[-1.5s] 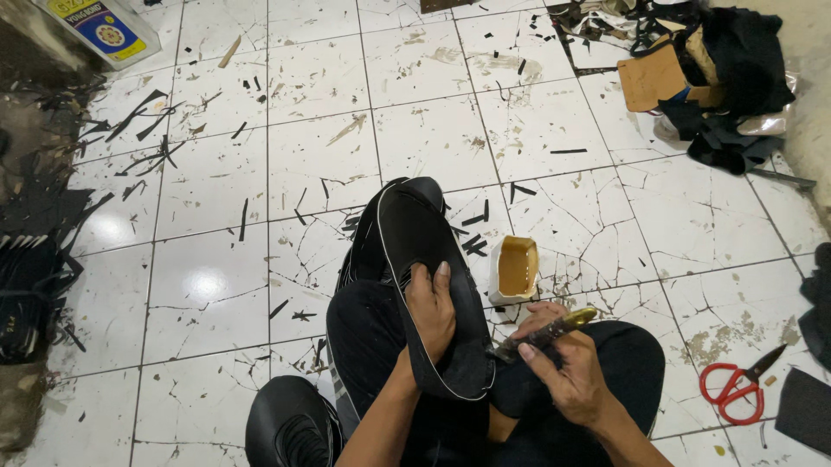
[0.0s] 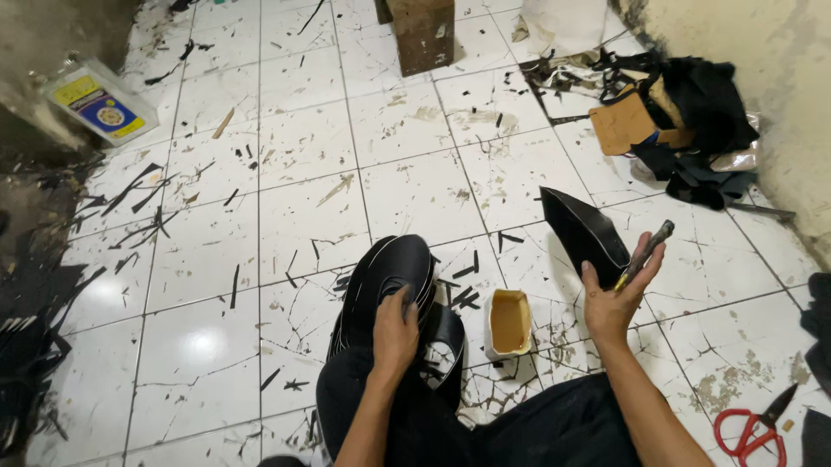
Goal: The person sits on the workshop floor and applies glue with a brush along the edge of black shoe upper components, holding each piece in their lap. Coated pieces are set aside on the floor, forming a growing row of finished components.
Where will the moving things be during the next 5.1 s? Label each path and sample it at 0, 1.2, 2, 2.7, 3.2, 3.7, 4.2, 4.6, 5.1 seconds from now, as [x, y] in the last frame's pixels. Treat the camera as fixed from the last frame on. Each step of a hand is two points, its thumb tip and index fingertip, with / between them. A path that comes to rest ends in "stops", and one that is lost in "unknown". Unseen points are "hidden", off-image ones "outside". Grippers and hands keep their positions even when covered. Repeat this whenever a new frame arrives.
glue brush with yellow-tipped handle: [644, 254] [570, 290] [571, 346] [529, 351] [526, 328] [529, 330] [551, 346] [479, 385] [472, 389]
black shoe upper: [584, 236] [648, 231] stops
black shoe upper: [393, 279] [434, 287] [449, 430] [433, 447] [406, 388] [394, 384] [394, 371] [415, 381] [427, 381]
left hand: [414, 303]/[408, 285] [384, 327]/[399, 332] [468, 383]/[470, 369] [499, 385]/[479, 358] [452, 379]/[438, 342] [434, 382]/[426, 345] [435, 378]/[432, 339] [449, 384]/[450, 340] [443, 377]/[430, 330]
right hand: [584, 258]/[669, 233] [543, 306]/[575, 267] [532, 373]/[576, 308] [495, 400]/[534, 319] [510, 331]/[518, 324] [510, 338]/[517, 329] [533, 361]/[527, 347] [484, 393]/[458, 374] [482, 394]/[466, 379]

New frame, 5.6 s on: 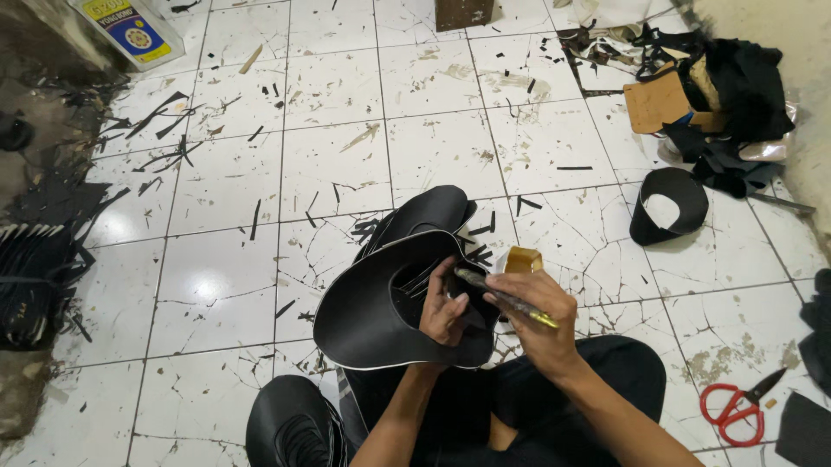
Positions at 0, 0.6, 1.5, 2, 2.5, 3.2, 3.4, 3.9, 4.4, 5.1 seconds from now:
glue brush with yellow-tipped handle: [506, 297] [510, 305] [573, 272] [527, 268] [564, 260] [525, 276] [538, 284] [586, 299] [574, 294] [561, 318]
black shoe upper: [403, 305] [411, 324] [466, 324] [490, 364] [464, 340] [446, 336] [439, 299] [446, 266] [468, 290] [490, 331]
left hand: [460, 300]/[452, 262] [454, 298]/[446, 256] [460, 287]/[445, 260] [482, 308]/[457, 280] [478, 308]/[476, 312] [452, 294]/[458, 307] [456, 300]/[459, 300] [488, 303]/[490, 320] [478, 303]/[483, 312] [451, 297]/[462, 281]
right hand: [488, 299]/[488, 278] [495, 318]/[492, 299] [547, 275]/[545, 257] [497, 322]/[520, 252] [545, 264]/[545, 257] [517, 285]/[523, 280] [531, 294]/[540, 291] [546, 302]/[546, 287] [536, 300]/[536, 286] [516, 309]/[517, 293]

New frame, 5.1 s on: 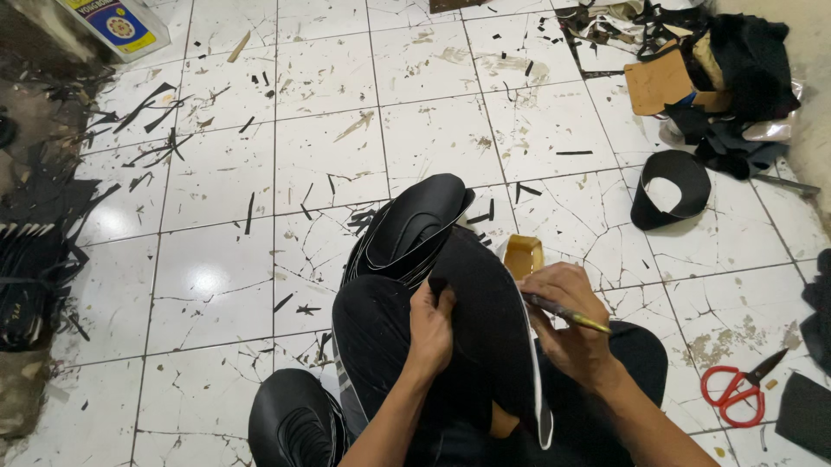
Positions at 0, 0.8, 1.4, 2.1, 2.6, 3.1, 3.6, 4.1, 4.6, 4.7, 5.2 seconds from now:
glue brush with yellow-tipped handle: [564, 313] [577, 284] [545, 259] [561, 303] [549, 265] [568, 312] [572, 295] [540, 287] [545, 301] [549, 307] [572, 257]
black shoe upper: [491, 324] [460, 334] [432, 364] [459, 355] [467, 353] [451, 327] [457, 328] [459, 332] [442, 325] [429, 319] [407, 364]
left hand: [450, 290]/[461, 274] [407, 278]/[421, 264] [442, 294]/[435, 272] [452, 291]/[463, 280] [449, 288]/[462, 276] [394, 265]/[411, 250] [479, 319]/[479, 320] [486, 324]/[483, 305] [469, 309]/[467, 291] [455, 299]/[451, 285] [441, 316]/[443, 311]
right hand: [517, 304]/[518, 287] [545, 296]/[536, 293] [530, 267]/[537, 263] [520, 304]/[522, 289] [523, 281]/[514, 279] [542, 316]/[538, 291] [534, 304]/[545, 269] [510, 297]/[508, 281] [518, 310]/[515, 291] [521, 314]/[516, 295] [551, 266]/[552, 259]

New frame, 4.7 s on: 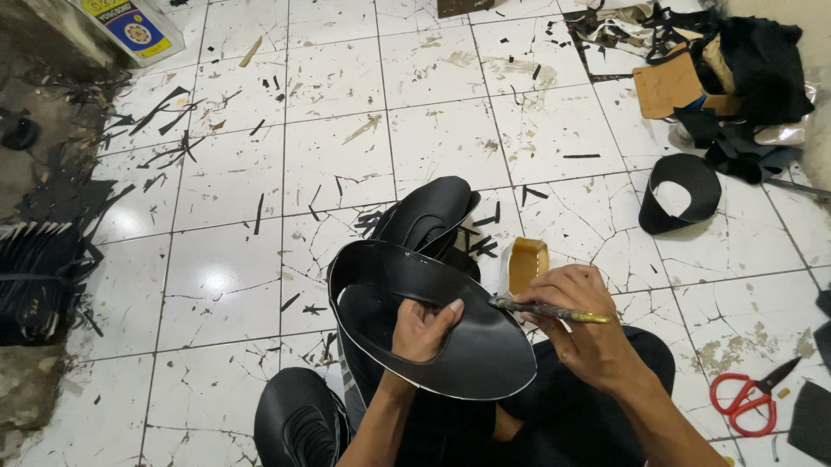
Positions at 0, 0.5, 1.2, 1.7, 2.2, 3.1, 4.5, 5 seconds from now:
glue brush with yellow-tipped handle: [552, 310] [577, 261] [565, 252] [540, 278] [546, 299] [555, 277] [565, 302] [545, 324]
black shoe upper: [432, 320] [410, 365] [406, 350] [405, 354] [415, 360] [448, 360] [454, 344] [447, 335]
left hand: [459, 302]/[455, 288] [445, 318]/[447, 314] [446, 318]/[463, 327] [441, 318]/[459, 329] [428, 306]/[446, 327] [468, 317]/[474, 338] [475, 305]/[462, 342] [456, 287]/[456, 318]
right hand: [524, 317]/[519, 298] [555, 270]/[556, 263] [548, 265]/[548, 260] [522, 298]/[520, 283] [528, 319]/[522, 309] [528, 282]/[526, 275] [528, 299]/[529, 281] [519, 333]/[514, 329]

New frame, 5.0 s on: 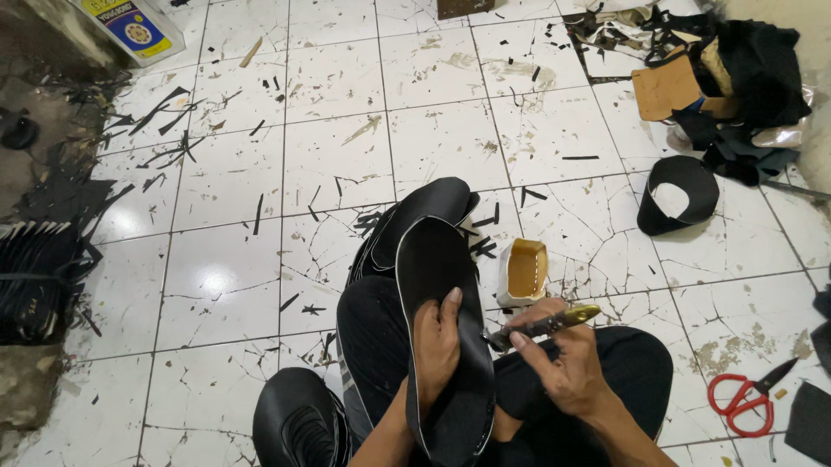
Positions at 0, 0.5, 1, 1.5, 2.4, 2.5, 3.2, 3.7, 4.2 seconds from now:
glue brush with yellow-tipped handle: [543, 327] [553, 314] [549, 335] [579, 316] [664, 163] [654, 162] [614, 228] [601, 244] [638, 286]
black shoe upper: [445, 337] [453, 330] [442, 305] [398, 286] [630, 157] [624, 154] [614, 165] stops
black shoe upper: [426, 205] [426, 205] [426, 205] [426, 205] [467, 190] [471, 184] [461, 191] [570, 265] [510, 279]
left hand: [454, 290]/[455, 321] [466, 300]/[460, 309] [445, 285]/[449, 300] [422, 264]/[407, 254] [464, 252]/[446, 242] [470, 257]/[448, 241] [429, 210]/[425, 226] [469, 271]/[474, 254] [497, 309]/[493, 284]
right hand: [517, 336]/[512, 332] [518, 316]/[517, 298] [515, 342]/[512, 334] [546, 316]/[545, 289] [620, 158]/[715, 137] [608, 158]/[703, 132] [577, 236]/[636, 203] [557, 266]/[585, 214] [620, 312]/[635, 236]

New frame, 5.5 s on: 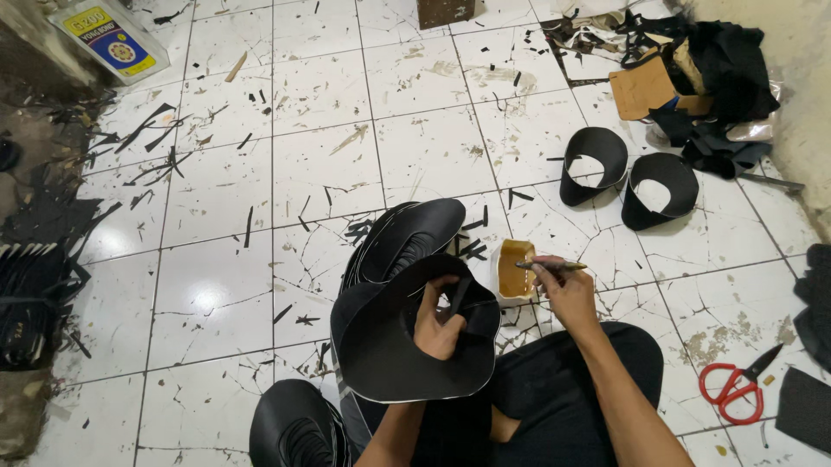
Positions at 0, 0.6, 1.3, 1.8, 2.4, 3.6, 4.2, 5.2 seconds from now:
glue brush with yellow-tipped handle: [551, 266] [539, 273] [504, 331] [502, 329] [508, 296] [557, 265] [506, 306] [510, 267]
black shoe upper: [415, 331] [406, 328] [416, 318] [441, 338] [445, 335] [405, 332] [396, 332] [493, 361]
left hand: [458, 319]/[453, 280] [448, 318]/[443, 278] [467, 314]/[468, 272] [460, 304]/[451, 263] [459, 298]/[441, 252] [453, 299]/[435, 270] [442, 296]/[442, 272] [473, 304]/[454, 283]
right hand: [532, 265]/[531, 254] [525, 282]/[531, 274] [500, 321]/[479, 299] [497, 311]/[482, 290] [490, 306]/[486, 293] [539, 268]/[532, 260] [484, 327]/[481, 317] [494, 310]/[509, 250]

